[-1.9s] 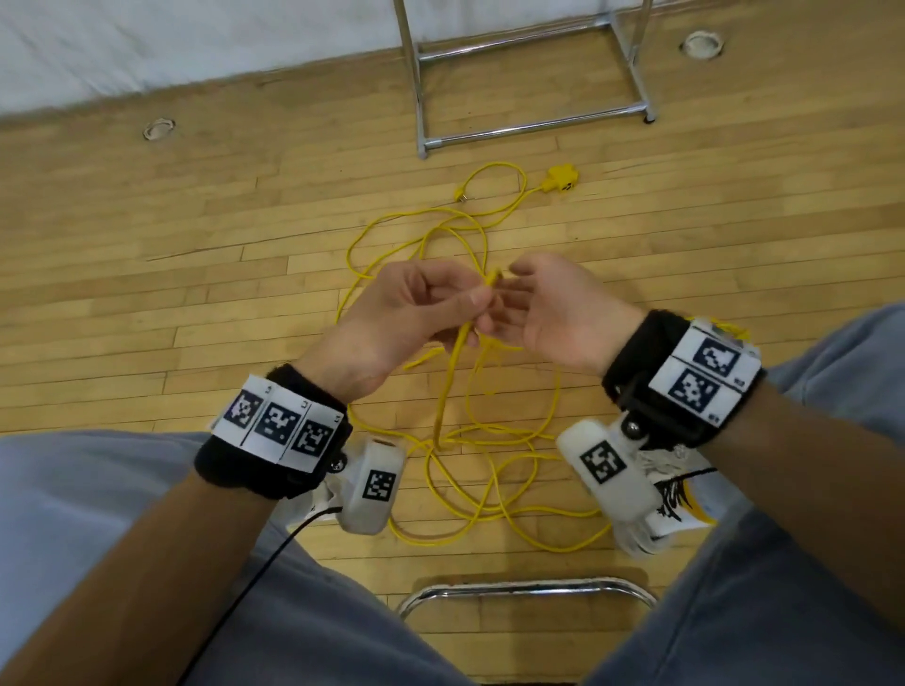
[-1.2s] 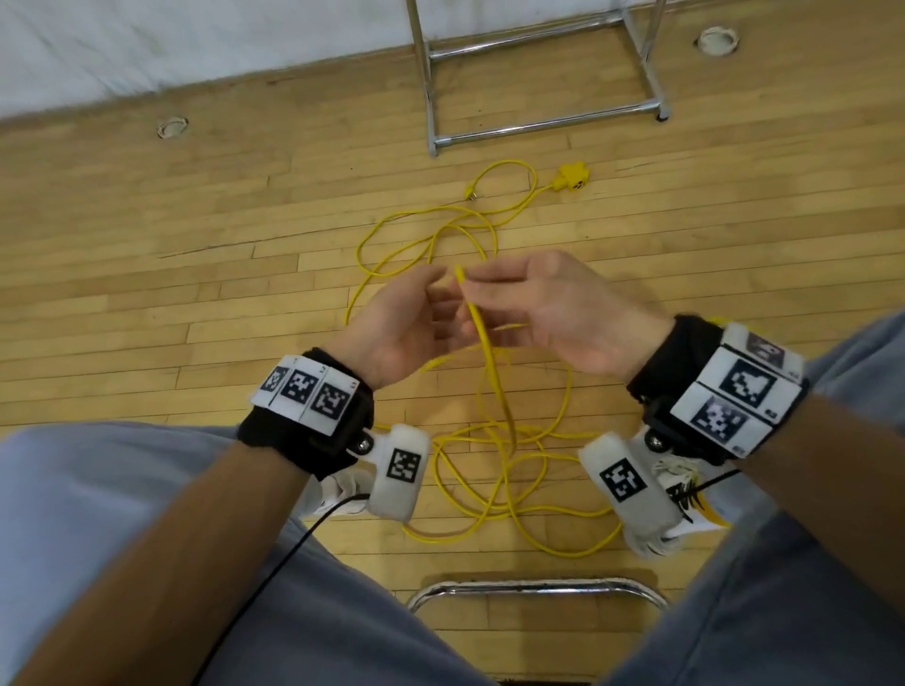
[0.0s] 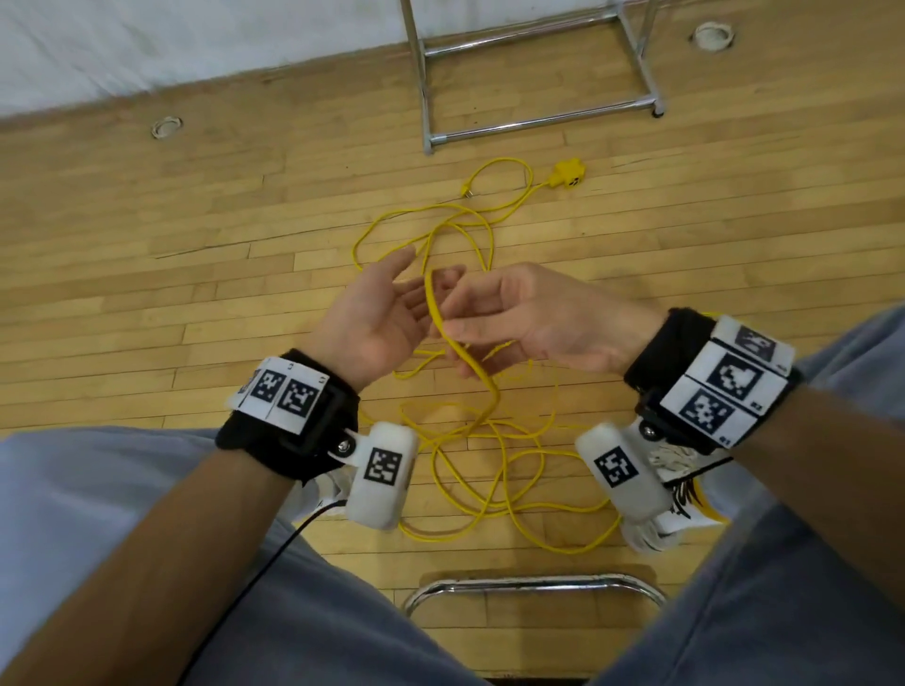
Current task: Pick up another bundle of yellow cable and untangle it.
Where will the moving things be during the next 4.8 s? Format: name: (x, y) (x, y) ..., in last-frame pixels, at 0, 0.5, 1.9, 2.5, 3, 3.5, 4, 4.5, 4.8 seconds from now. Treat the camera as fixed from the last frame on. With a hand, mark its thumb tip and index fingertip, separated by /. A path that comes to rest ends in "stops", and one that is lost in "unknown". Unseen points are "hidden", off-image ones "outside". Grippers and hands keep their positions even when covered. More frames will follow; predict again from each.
long yellow extension cable: (485, 378) (444, 371) (503, 389) (502, 354) (521, 391) (507, 369) (499, 384) (510, 365) (492, 386)
left hand: (421, 255)/(457, 278) (485, 287)/(495, 290) (517, 347)/(523, 372) (424, 255)/(449, 268) (526, 358)/(531, 366) (407, 271)/(439, 258) (513, 317)/(519, 346) (433, 244)/(465, 266) (450, 259)/(457, 261)
right hand: (445, 335)/(437, 333) (488, 279)/(482, 287) (484, 282)/(474, 296) (459, 321)/(442, 314) (498, 250)/(484, 262) (459, 328)/(448, 313) (499, 255)/(477, 273) (457, 315)/(447, 328) (455, 365)/(443, 364)

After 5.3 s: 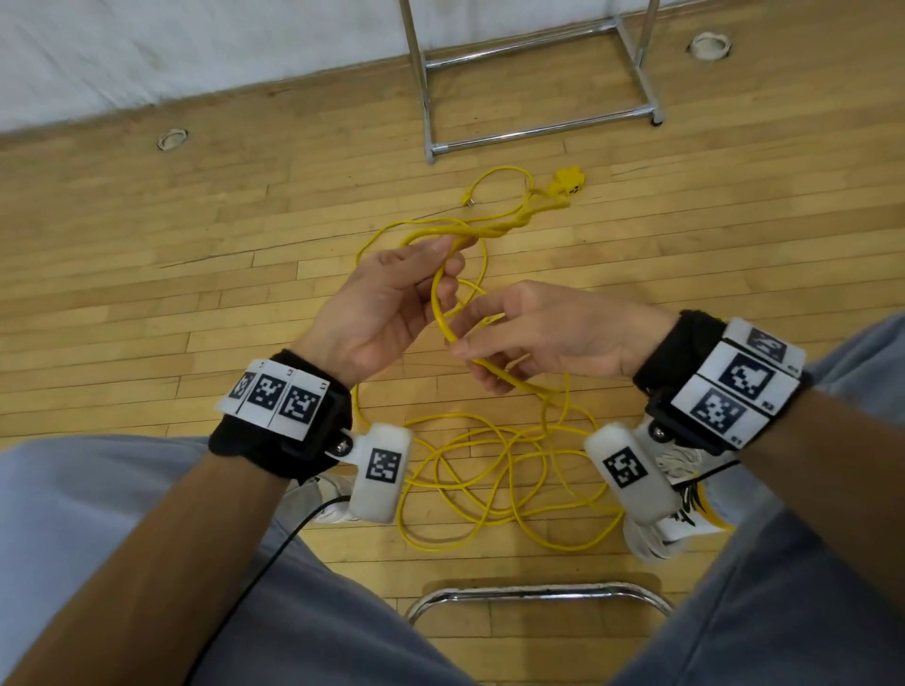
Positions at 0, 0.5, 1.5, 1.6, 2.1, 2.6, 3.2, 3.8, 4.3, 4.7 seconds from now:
long yellow extension cable: (502, 375) (466, 389) (506, 375) (517, 376) (482, 373) (481, 366) (475, 365) (499, 361) (500, 380) (436, 420)
left hand: (450, 248)/(473, 249) (453, 250)/(449, 275) (456, 274)/(456, 285) (418, 251)/(421, 261) (441, 264)/(450, 280) (398, 206)/(371, 258) (315, 176)/(266, 212) (332, 177)/(320, 253) (388, 227)/(437, 250) (388, 200)/(399, 237)
right hand: (451, 355)/(451, 347) (460, 289)/(456, 295) (469, 272)/(481, 275) (476, 258)/(488, 266) (464, 268)/(469, 286) (479, 330)/(501, 354) (550, 219)/(550, 230) (465, 272)/(455, 285) (448, 353)/(472, 344) (452, 444)/(453, 426)

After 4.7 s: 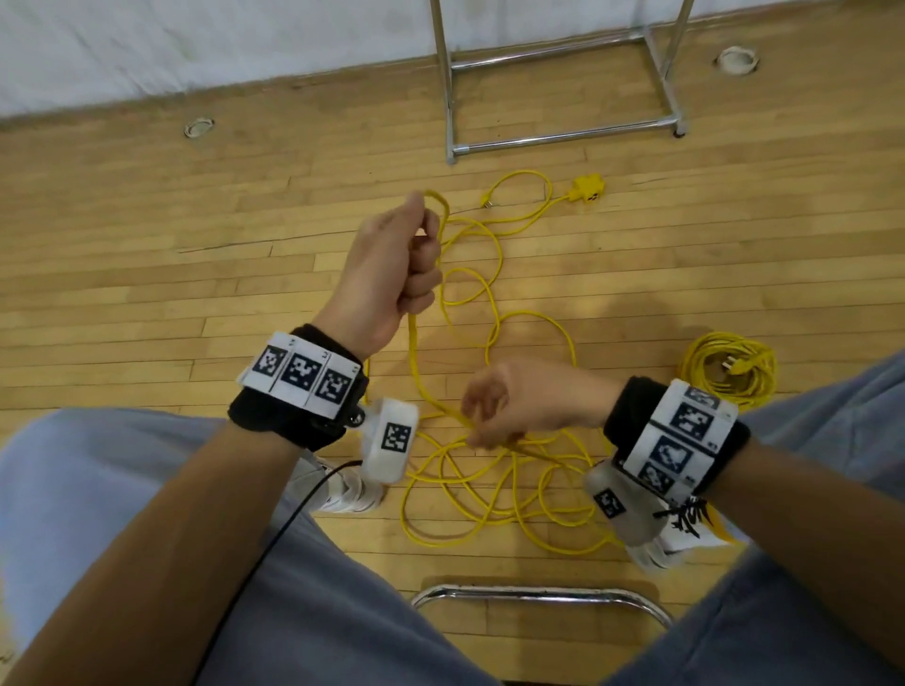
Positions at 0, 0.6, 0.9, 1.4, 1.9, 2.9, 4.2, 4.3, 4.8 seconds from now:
long yellow extension cable: (452, 413) (518, 366) (515, 378) (457, 407) (506, 357) (550, 362) (543, 357) (551, 360) (509, 377)
left hand: (419, 196)/(428, 233) (510, 371)/(510, 408) (428, 238)/(464, 256) (483, 152)/(500, 188) (473, 223)/(509, 210) (479, 212)/(507, 225) (428, 170)/(463, 165) (440, 154)/(468, 158) (543, 290)/(555, 340)
right hand: (465, 438)/(466, 422) (550, 234)/(534, 240) (459, 320)/(454, 322) (542, 153)/(495, 175) (472, 181)/(462, 176) (486, 180)/(468, 203) (511, 326)/(499, 329) (510, 306)/(491, 305) (541, 172)/(513, 182)

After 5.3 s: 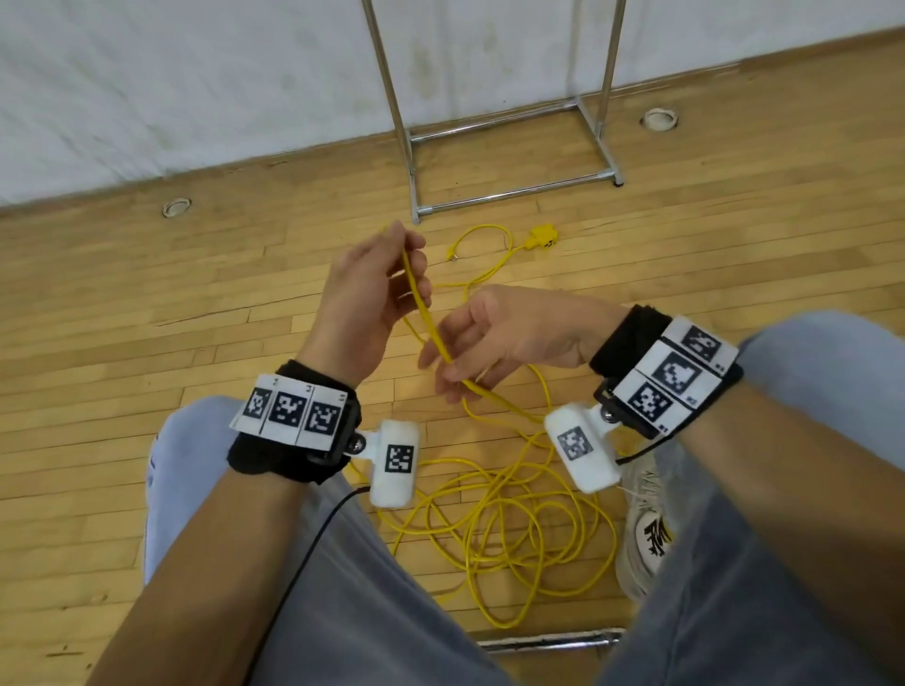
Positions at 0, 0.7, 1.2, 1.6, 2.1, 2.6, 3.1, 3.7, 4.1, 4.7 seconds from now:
long yellow extension cable: (506, 405) (474, 418) (491, 419) (474, 417) (504, 411) (482, 417) (505, 429) (472, 436) (521, 438) (490, 471)
left hand: (401, 230)/(425, 250) (442, 281)/(467, 294) (427, 242)/(446, 242) (481, 343)/(484, 344) (409, 245)/(436, 251) (489, 355)/(504, 349) (406, 247)/(434, 254) (483, 350)/(495, 367) (414, 243)/(448, 252) (498, 369)/(504, 389)
right hand: (449, 374)/(429, 362) (455, 260)/(439, 257) (458, 299)/(439, 292) (505, 240)/(471, 237) (456, 363)/(445, 366) (499, 229)/(479, 240) (459, 344)/(454, 346) (489, 239)/(470, 246) (462, 334)/(446, 338) (513, 248)/(483, 260)

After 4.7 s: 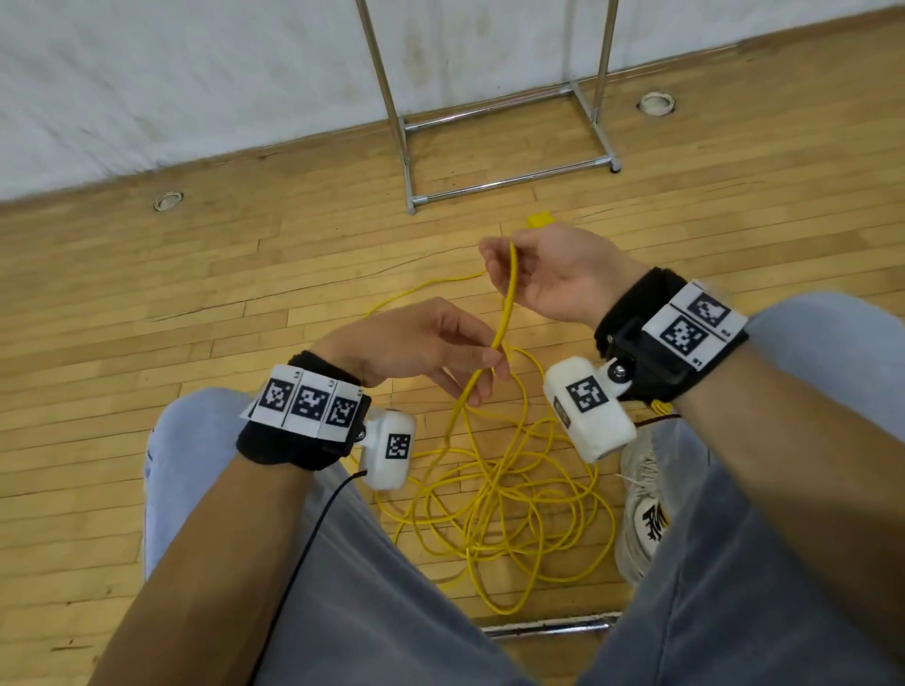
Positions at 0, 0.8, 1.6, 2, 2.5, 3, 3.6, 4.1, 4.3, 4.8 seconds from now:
long yellow extension cable: (488, 460) (477, 443) (480, 427) (491, 410) (465, 425) (432, 451) (438, 459) (452, 466) stops
left hand: (494, 357)/(501, 377) (470, 300)/(491, 279) (423, 263)/(434, 261) (426, 281)/(431, 269) (397, 293)/(418, 271) (350, 305)/(356, 306) (268, 308)/(316, 298) (259, 290)/(257, 306) (362, 354)/(349, 390) (366, 347)/(386, 353)
right hand: (508, 234)/(478, 247) (495, 264)/(474, 259) (440, 380)/(434, 382) (443, 359)/(448, 350) (445, 252)/(451, 252) (371, 256)/(390, 274) (362, 378)/(388, 392) (398, 386)/(449, 425) (420, 352)/(458, 353) (408, 316)/(426, 314)

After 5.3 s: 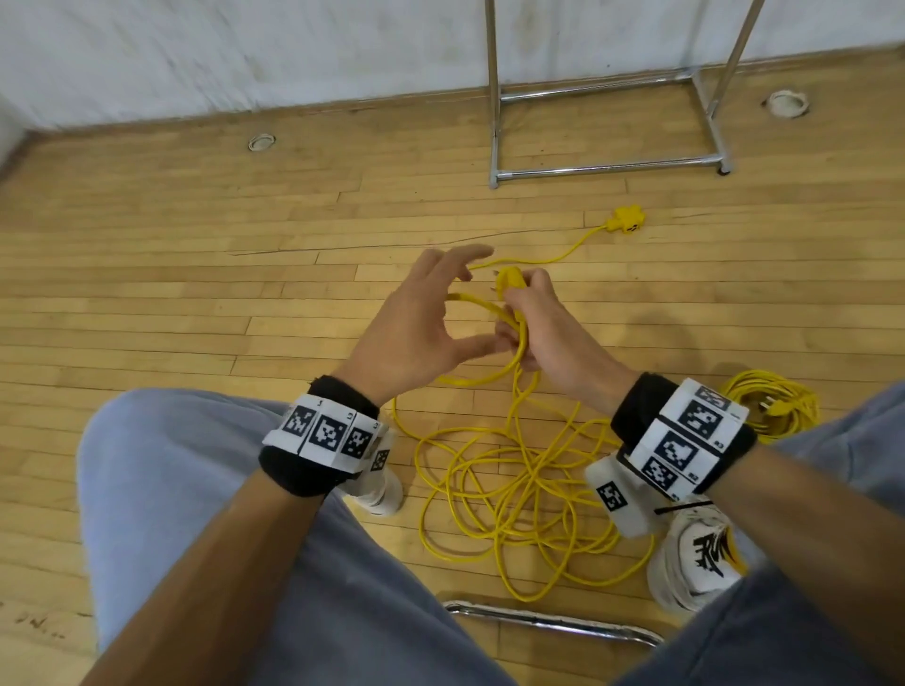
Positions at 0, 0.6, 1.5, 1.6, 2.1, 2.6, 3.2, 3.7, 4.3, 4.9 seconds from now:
left hand: (507, 337)/(492, 251) (458, 328)/(460, 318) (478, 315)/(454, 317) (480, 308)/(450, 314) (484, 339)/(474, 337) (455, 304)/(442, 323) (351, 246)/(359, 262) (347, 253)/(357, 271) (426, 277)/(426, 298) (451, 280)/(423, 331)
right hand: (507, 283)/(503, 295) (461, 325)/(471, 315) (505, 350)/(497, 313) (501, 352)/(504, 328) (523, 360)/(512, 327) (498, 312)/(516, 345) (499, 367)/(535, 396) (515, 315)/(509, 359) (493, 358)/(509, 387) (500, 314)/(489, 343)

